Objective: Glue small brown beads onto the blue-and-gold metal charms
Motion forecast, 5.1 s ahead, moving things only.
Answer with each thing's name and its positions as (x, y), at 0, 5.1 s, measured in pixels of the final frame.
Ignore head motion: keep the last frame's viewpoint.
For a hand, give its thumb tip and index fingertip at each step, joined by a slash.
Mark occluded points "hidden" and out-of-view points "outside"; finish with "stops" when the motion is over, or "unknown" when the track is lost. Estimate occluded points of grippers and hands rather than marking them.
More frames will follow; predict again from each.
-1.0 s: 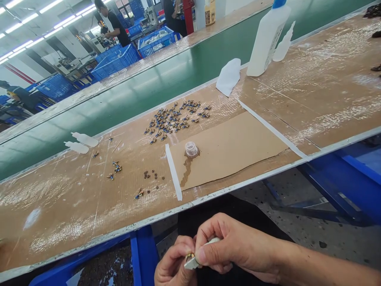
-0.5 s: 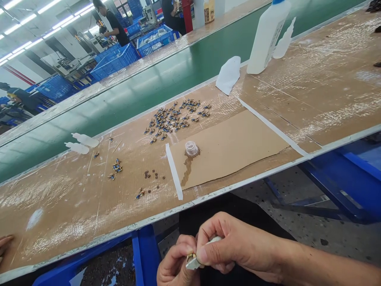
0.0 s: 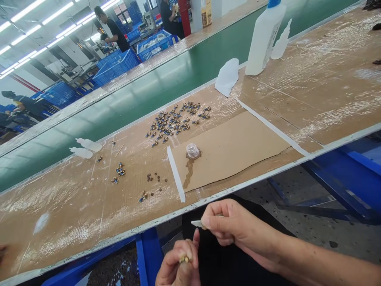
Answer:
white-handled craft knife: (205, 224) (197, 251)
blue-and-gold metal charm: (185, 259) (133, 199)
right hand: (201, 229)/(214, 237) (190, 255)/(194, 259)

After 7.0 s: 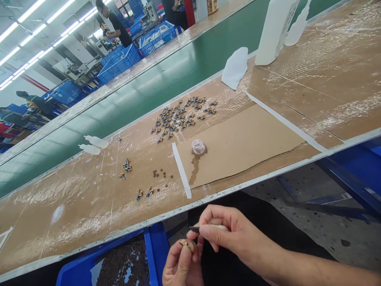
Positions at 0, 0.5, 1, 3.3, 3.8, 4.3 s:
white-handled craft knife: (211, 229) (209, 251) (212, 260) (217, 191) (220, 183) (227, 182)
blue-and-gold metal charm: hidden (190, 257) (197, 270) hidden hidden (158, 212)
right hand: (199, 230)/(203, 236) (201, 256)/(208, 259) (209, 277)/(215, 275) (224, 184)/(223, 190) (227, 183)/(224, 186) (231, 172)/(230, 168)

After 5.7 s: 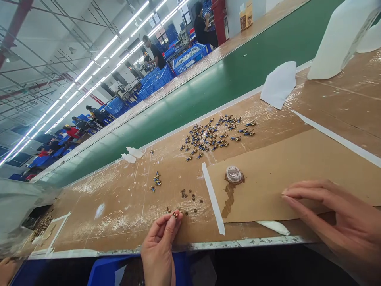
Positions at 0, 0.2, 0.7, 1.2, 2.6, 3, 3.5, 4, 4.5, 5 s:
blue-and-gold metal charm: (176, 214) (172, 207) (180, 206) (212, 190) (233, 164) (235, 164) (234, 167) (182, 209) (181, 212) (184, 211)
left hand: (176, 218)/(172, 216) (171, 209)/(168, 207) (179, 209)/(174, 206) (213, 192)/(203, 188) (238, 165)/(225, 163) (241, 164)/(225, 164) (240, 168)/(225, 166) (186, 212)/(176, 210) (185, 217)/(178, 213) (188, 211)/(179, 214)
right hand: (291, 202)/(286, 196) (291, 201)/(286, 195) (294, 199)/(291, 196) (298, 197)/(298, 196) (321, 190)/(309, 196) (321, 190)/(312, 197) (319, 193)/(314, 195) (304, 198)/(304, 196) (300, 197)/(297, 195) (302, 196)/(299, 194)

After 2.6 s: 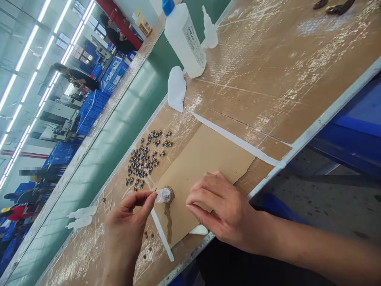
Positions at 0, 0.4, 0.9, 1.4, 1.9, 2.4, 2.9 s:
blue-and-gold metal charm: (156, 191) (157, 191) (153, 198) (134, 263) (138, 262) (140, 260) (141, 260)
left hand: (156, 194)/(151, 192) (157, 192)/(152, 193) (153, 200)/(148, 199) (135, 266)/(130, 266) (142, 266)/(137, 266) (140, 260)/(138, 265) (141, 259)/(140, 263)
right hand: (193, 201)/(193, 207) (193, 202)/(194, 208) (195, 203)/(192, 207) (193, 208)/(188, 211) stops

